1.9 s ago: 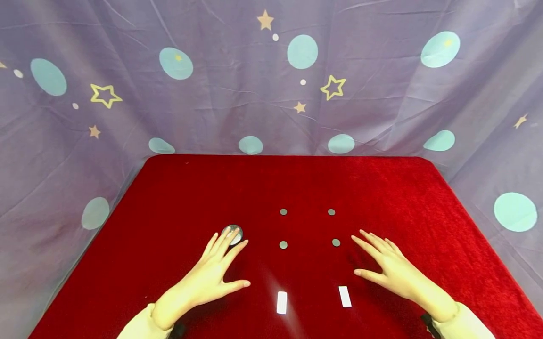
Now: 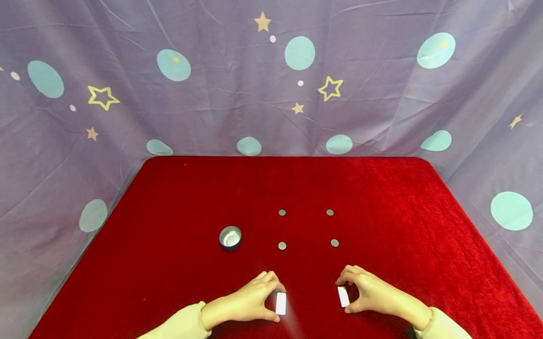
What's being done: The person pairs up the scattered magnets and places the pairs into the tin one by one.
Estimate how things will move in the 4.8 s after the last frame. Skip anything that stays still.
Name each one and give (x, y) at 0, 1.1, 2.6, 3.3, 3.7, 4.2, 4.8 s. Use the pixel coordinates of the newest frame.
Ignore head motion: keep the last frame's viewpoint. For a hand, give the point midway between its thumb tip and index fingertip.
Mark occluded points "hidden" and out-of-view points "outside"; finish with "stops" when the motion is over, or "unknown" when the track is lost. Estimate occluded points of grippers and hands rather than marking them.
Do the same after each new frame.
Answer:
rectangular silver magnet: (281, 303) (282, 306) (301, 302) (304, 302) stops
rectangular silver magnet: (344, 297) (341, 297) (322, 298) (318, 299) stops
left hand: (277, 307) (277, 309) (295, 305) (299, 304) (299, 303) (296, 299) (270, 274)
right hand: (334, 299) (335, 298) (316, 300) (311, 302) (310, 301) (307, 300) (304, 293)

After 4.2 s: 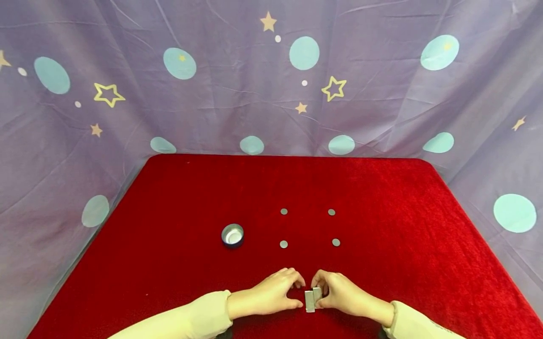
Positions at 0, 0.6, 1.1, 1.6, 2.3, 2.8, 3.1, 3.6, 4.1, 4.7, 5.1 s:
rectangular silver magnet: (310, 301) (307, 301) (301, 292) (292, 281) (282, 260) (271, 248) (263, 241) (250, 234) (241, 232) (235, 232) (233, 233)
rectangular silver magnet: (317, 297) (316, 297) (310, 290) (301, 279) (290, 258) (279, 248) (270, 241) (258, 234) (248, 232) (242, 231) (239, 232)
left hand: (297, 297) (272, 272) (249, 252) (230, 239) (221, 233) stops
right hand: (308, 298) (305, 291) (300, 282) (292, 271) (283, 252) (272, 242) (265, 236) (253, 229) (243, 227) (237, 226) (235, 226)

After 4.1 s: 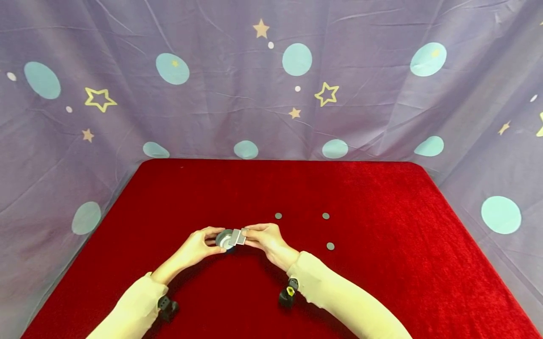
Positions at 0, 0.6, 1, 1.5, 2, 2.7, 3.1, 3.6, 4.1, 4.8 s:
left hand: (219, 239) (219, 239) (219, 239) (219, 239) (219, 240) (219, 239) (220, 239) (220, 239) (222, 235) (244, 238)
right hand: (237, 231) (231, 231) (229, 231) (227, 234) (227, 236) (228, 237) (227, 238) (231, 239) (245, 243) (280, 241)

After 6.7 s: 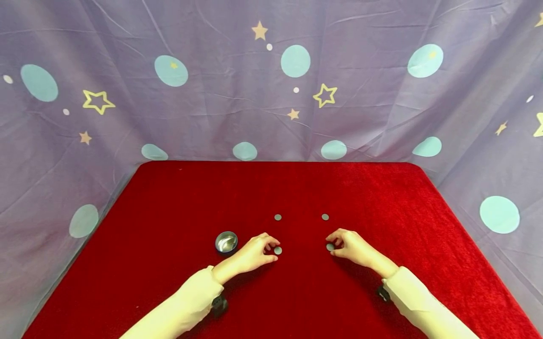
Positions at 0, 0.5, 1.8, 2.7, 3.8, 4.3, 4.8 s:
round silver magnet: (277, 250) (277, 250) (283, 252) (290, 252) (297, 253) stops
round silver magnet: (330, 247) (330, 247) (324, 250) (312, 251) (304, 253) stops
left hand: (272, 252) (273, 252) (278, 253) (285, 253) (292, 255) (291, 254) (280, 252)
right hand: (324, 247) (324, 249) (319, 251) (307, 253) (300, 255) stops

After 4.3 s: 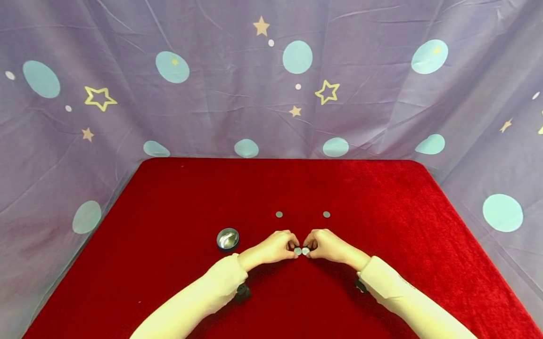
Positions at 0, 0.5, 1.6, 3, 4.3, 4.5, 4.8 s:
round silver magnet: (298, 251) (297, 251) (298, 251) (297, 252) (283, 246) (278, 244) (270, 242)
left hand: (292, 252) (281, 249) (236, 239) (217, 237) stops
right hand: (300, 253) (297, 251) (290, 252) (292, 254) (277, 247) (272, 245) (265, 243)

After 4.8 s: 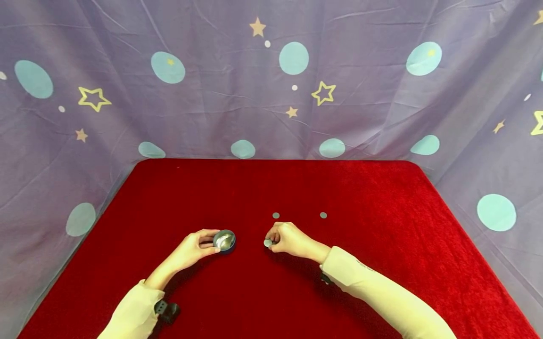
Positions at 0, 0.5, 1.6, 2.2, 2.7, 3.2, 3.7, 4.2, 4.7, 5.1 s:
round silver magnet: (267, 243) (254, 240) (233, 237) (226, 239) hidden hidden hidden hidden hidden hidden
left hand: (213, 240) (213, 241) (214, 240) (213, 240) (214, 241) (214, 240) (214, 235) (222, 228) (240, 221) (255, 216)
right hand: (261, 244) (248, 241) (227, 239) (220, 240) (218, 240) (225, 240) (241, 239) (265, 235) (285, 230) (299, 226)

